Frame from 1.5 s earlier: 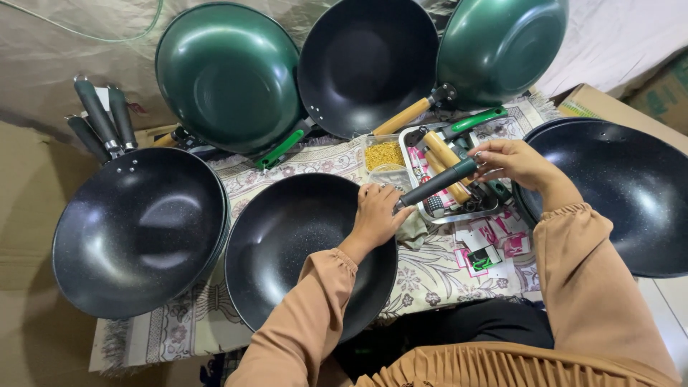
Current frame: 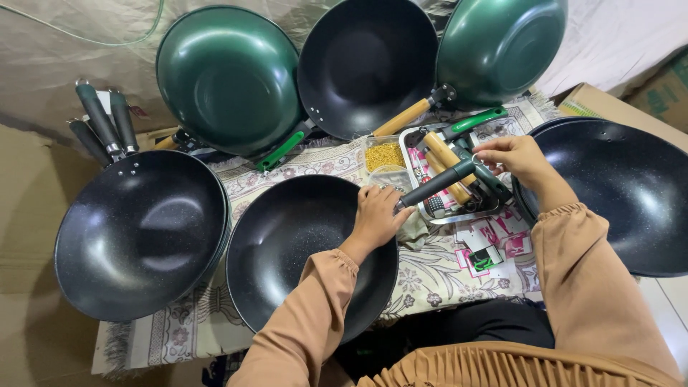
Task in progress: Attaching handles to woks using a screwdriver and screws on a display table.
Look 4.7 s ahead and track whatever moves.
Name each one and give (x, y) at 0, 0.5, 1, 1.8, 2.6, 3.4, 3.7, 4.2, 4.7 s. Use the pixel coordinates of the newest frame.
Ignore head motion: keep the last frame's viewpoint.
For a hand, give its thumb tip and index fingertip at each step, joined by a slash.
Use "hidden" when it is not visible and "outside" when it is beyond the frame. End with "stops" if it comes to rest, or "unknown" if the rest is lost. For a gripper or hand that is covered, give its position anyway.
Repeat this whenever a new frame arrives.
right hand: (477, 155)/(477, 148) (476, 161)/(475, 149) (469, 155)/(467, 148) (474, 166)/(460, 142) (468, 149)/(467, 147) (473, 165)/(470, 145) (472, 158)/(469, 146) (468, 147)/(466, 145) (466, 146)/(468, 144)

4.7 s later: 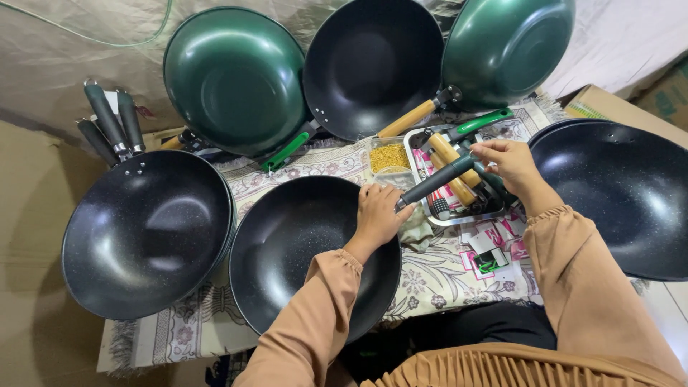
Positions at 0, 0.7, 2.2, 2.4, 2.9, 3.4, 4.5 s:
right hand: (471, 147)/(473, 145) (481, 149)/(477, 145) (476, 161)/(474, 143) (477, 160)/(475, 143) (472, 152)/(473, 147) (472, 147)/(476, 144) (485, 157)/(475, 146)

